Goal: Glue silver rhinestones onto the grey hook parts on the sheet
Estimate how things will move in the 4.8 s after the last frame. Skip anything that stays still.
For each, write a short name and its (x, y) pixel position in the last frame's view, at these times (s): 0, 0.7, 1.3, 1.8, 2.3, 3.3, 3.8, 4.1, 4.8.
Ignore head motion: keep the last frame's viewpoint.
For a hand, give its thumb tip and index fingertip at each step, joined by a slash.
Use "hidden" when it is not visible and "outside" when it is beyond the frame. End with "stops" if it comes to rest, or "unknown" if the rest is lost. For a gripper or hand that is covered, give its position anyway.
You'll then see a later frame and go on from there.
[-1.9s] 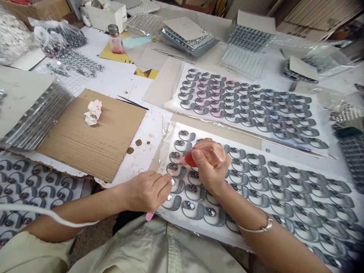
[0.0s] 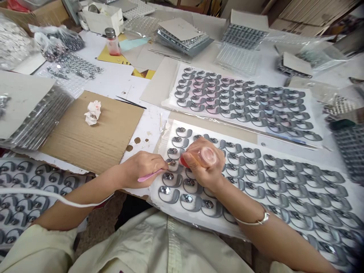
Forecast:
red glue squeeze bottle: (197, 158) (197, 159) (193, 159) (193, 159) (246, 132) (193, 172) (191, 172) (199, 172) (194, 170)
pink rhinestone picker stick: (154, 174) (152, 171) (152, 170) (152, 169) (150, 166) (152, 209) stops
left hand: (164, 170)/(168, 172) (163, 169)/(168, 170) (163, 168)/(167, 170) (163, 168)/(167, 169) (163, 167)/(163, 165) (160, 198)/(166, 198) (159, 196)/(166, 198) (158, 196)/(165, 195) (159, 195)/(167, 195)
right hand: (183, 153)/(188, 156) (182, 155)/(186, 158) (180, 155)/(183, 158) (179, 155)/(182, 158) (261, 108)/(253, 123) (181, 166)/(184, 169) (179, 168)/(181, 172) (191, 165)/(190, 169) (183, 163)/(185, 168)

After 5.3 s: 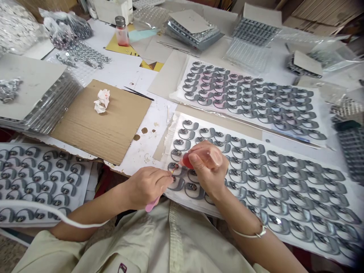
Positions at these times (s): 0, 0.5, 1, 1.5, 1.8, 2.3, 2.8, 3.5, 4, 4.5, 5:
red glue squeeze bottle: (201, 158) (202, 161) (204, 162) (206, 164) (206, 166) (205, 168) (204, 169) (203, 168) (202, 168) (224, 177) (202, 175)
pink rhinestone picker stick: (159, 193) (159, 193) (160, 192) (158, 193) (157, 192) (155, 188) (154, 183) (142, 173) (136, 188) (148, 214) (153, 212)
left hand: (167, 181)/(174, 180) (167, 181)/(174, 181) (168, 180)/(175, 181) (166, 180)/(174, 180) (167, 179)/(176, 180) (165, 177)/(173, 179) (166, 176)/(172, 177) (157, 169)/(159, 166) (152, 182)/(155, 180) (160, 200)/(168, 201) (160, 199)/(170, 198)
right hand: (189, 153)/(192, 156) (189, 155)/(190, 160) (191, 156)/(192, 159) (191, 158)/(194, 163) (191, 160)/(193, 164) (189, 163)/(193, 165) (188, 164)/(192, 168) (188, 164)/(190, 168) (187, 163)/(189, 167) (215, 172)/(210, 174) (193, 170)/(192, 169)

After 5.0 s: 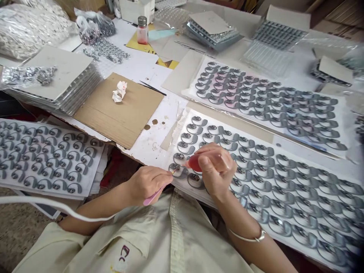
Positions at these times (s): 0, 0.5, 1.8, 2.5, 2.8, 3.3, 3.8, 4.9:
red glue squeeze bottle: (207, 161) (201, 160) (204, 161) (206, 163) (206, 165) (206, 167) (206, 168) (202, 167)
pink rhinestone picker stick: (158, 190) (159, 191) (158, 190) (158, 191) (157, 190) (155, 188) (155, 186) (153, 169)
left hand: (165, 181)/(175, 181) (166, 181)/(174, 181) (165, 181)/(174, 181) (165, 180)/(175, 182) (165, 178)/(175, 180) (164, 177)/(174, 181) (165, 177)/(173, 181) (167, 170)/(169, 169)
right hand: (199, 156)/(198, 156) (190, 154)/(191, 158) (191, 156)/(193, 159) (192, 157)/(194, 162) (192, 159)/(195, 163) (191, 161)/(193, 165) (191, 162)/(193, 167) (188, 163)/(189, 167)

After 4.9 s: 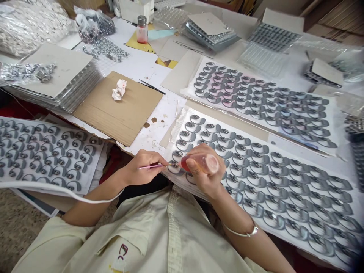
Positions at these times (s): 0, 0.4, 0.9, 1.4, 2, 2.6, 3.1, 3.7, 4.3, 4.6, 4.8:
red glue squeeze bottle: (200, 163) (199, 166) (248, 158) (251, 165) (227, 170) (225, 170) (226, 169) (232, 171) (228, 171) (231, 173) (232, 174)
pink rhinestone picker stick: (153, 166) (154, 163) (151, 160) (177, 200) (187, 204) (186, 204) (186, 204) stops
left hand: (166, 167)/(168, 166) (167, 166)/(168, 165) (165, 163)/(165, 162) (187, 190)/(196, 191) (196, 193)/(198, 191) (197, 193)/(196, 193) (195, 192)/(197, 192) (193, 192)/(198, 192) stops
right hand: (187, 159)/(188, 162) (184, 162)/(186, 164) (256, 147)/(238, 155) (255, 157)/(241, 152) (214, 164)/(212, 172) (211, 163)/(211, 171) (212, 163)/(213, 172) (220, 165)/(216, 171) (214, 165)/(214, 169) (216, 165)/(217, 170) (216, 166)/(219, 172)

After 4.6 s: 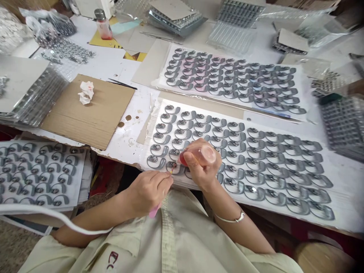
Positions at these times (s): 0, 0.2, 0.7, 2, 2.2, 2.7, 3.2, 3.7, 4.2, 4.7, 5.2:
red glue squeeze bottle: (197, 156) (199, 157) (200, 160) (199, 163) (197, 162) (196, 162) (265, 141) (220, 130) (200, 136) (196, 138) (197, 137)
pink rhinestone picker stick: (160, 194) (160, 194) (155, 190) (150, 167) (150, 165) (149, 165) (148, 167) (160, 175) (165, 177) stops
left hand: (168, 182)/(172, 182) (167, 181)/(173, 181) (163, 176)/(172, 180) (164, 168)/(165, 168) (163, 167)/(166, 167) (164, 167)/(165, 167) (162, 168)/(163, 168) (169, 165)/(177, 164) (168, 165)/(176, 167) (171, 165)/(174, 167) (171, 164)/(175, 167)
right hand: (184, 152)/(185, 156) (184, 153)/(188, 157) (185, 156)/(188, 161) (185, 159)/(186, 164) (184, 160)/(185, 165) (183, 159)/(184, 164) (284, 129)/(250, 128) (214, 120)/(212, 128) (188, 131)/(191, 139) (183, 132)/(187, 142) (185, 132)/(187, 141)

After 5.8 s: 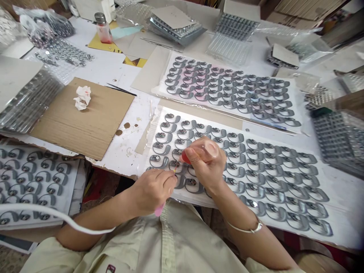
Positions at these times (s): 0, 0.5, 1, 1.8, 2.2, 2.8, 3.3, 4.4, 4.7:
red glue squeeze bottle: (200, 152) (200, 154) (203, 156) (202, 155) (202, 157) (203, 160) (202, 161) (199, 160) (199, 160)
pink rhinestone picker stick: (165, 194) (165, 194) (164, 194) (164, 194) (163, 192) (157, 177) (156, 168) (153, 160) (154, 156)
left hand: (173, 181)/(175, 183) (171, 181)/(174, 184) (171, 180)/(174, 184) (171, 181)/(174, 183) (167, 181)/(174, 183) (167, 172)/(173, 173) (169, 168)/(170, 169) (168, 165)/(168, 166) (166, 162)/(168, 163)
right hand: (186, 146)/(188, 158) (186, 148)/(189, 159) (188, 150)/(191, 158) (187, 150)/(191, 157) (188, 151)/(192, 159) (187, 154)/(193, 160) stops

